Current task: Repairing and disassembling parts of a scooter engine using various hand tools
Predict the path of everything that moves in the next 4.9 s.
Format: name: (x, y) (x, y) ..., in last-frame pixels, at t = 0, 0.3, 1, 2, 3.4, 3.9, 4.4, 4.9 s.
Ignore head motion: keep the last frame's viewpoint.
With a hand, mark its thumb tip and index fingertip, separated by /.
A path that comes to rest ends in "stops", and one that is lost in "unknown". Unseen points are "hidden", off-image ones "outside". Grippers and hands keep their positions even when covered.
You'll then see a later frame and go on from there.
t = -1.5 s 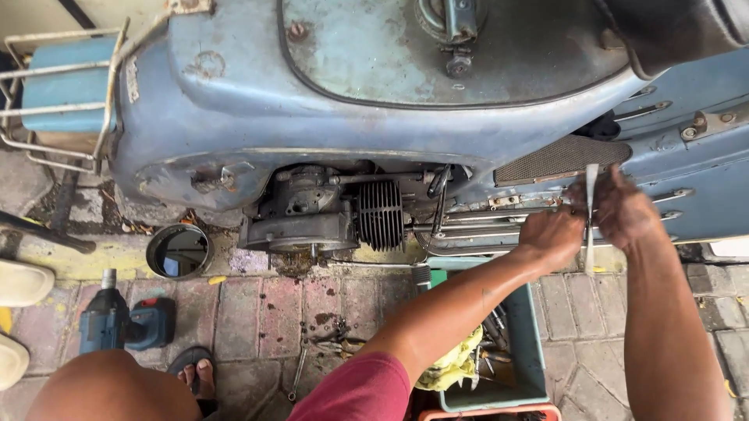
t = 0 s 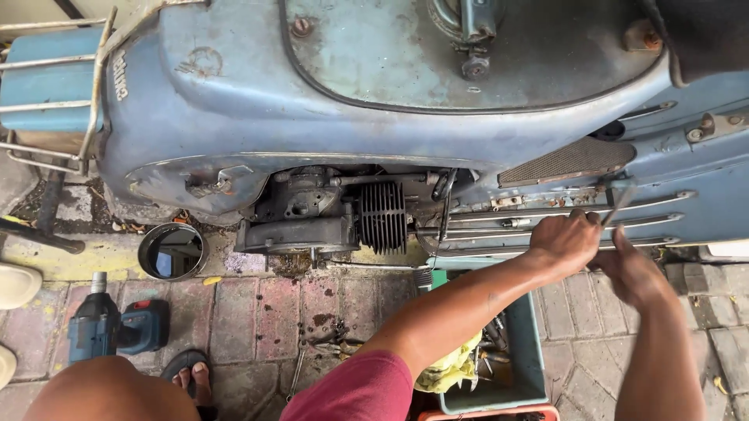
metal T-handle socket wrench: (568, 227) (571, 222) (568, 224) (572, 222) (569, 229) (572, 216) (580, 226) (605, 226)
left hand: (591, 226)/(583, 227) (573, 229)/(577, 234) (580, 226)/(577, 233) (588, 223)/(586, 226) (582, 217)/(585, 216) (594, 217)/(591, 211) (598, 225)/(597, 219) (615, 231)/(614, 229)
right hand: (621, 224)/(590, 249) (688, 182)/(653, 207) (645, 225)/(591, 258) (630, 242)/(601, 251) (648, 250)/(629, 250) (661, 237)/(605, 259) (636, 235)/(622, 225) (561, 315)/(547, 327)

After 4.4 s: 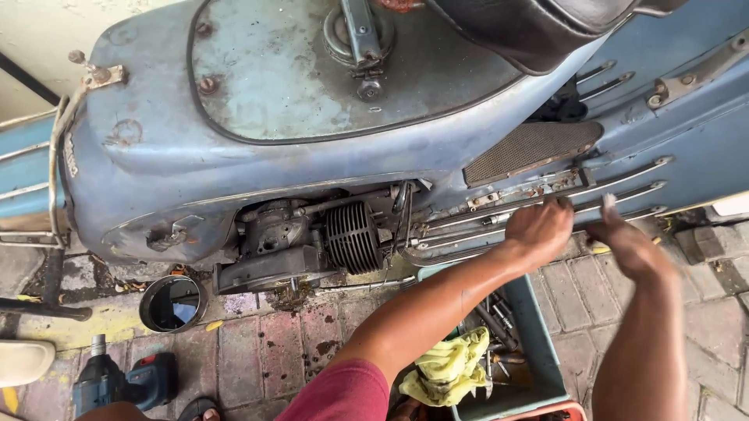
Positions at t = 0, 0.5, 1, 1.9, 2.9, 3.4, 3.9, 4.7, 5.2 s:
metal T-handle socket wrench: (548, 216) (569, 213) (588, 188) outside (405, 380) (331, 414) (342, 412) stops
yellow rag: (447, 368) (447, 368) (447, 368) (447, 368) (447, 368) (447, 368) (447, 368) (439, 359) (460, 353)
left hand: (560, 212)/(561, 206) (578, 215)/(580, 214) (597, 200)/(598, 204) outside (417, 396)/(397, 409) (182, 333)/(181, 327) (115, 362)/(146, 343) (238, 304)/(221, 289) (294, 414)/(300, 391)
right hand: (602, 216)/(592, 207) (543, 308)/(534, 323) (422, 289)/(419, 273) (470, 245)/(472, 241) (404, 402)/(414, 391) (342, 406)/(346, 394) (372, 391)/(372, 386) (437, 362)/(440, 344) (475, 342)/(488, 347)

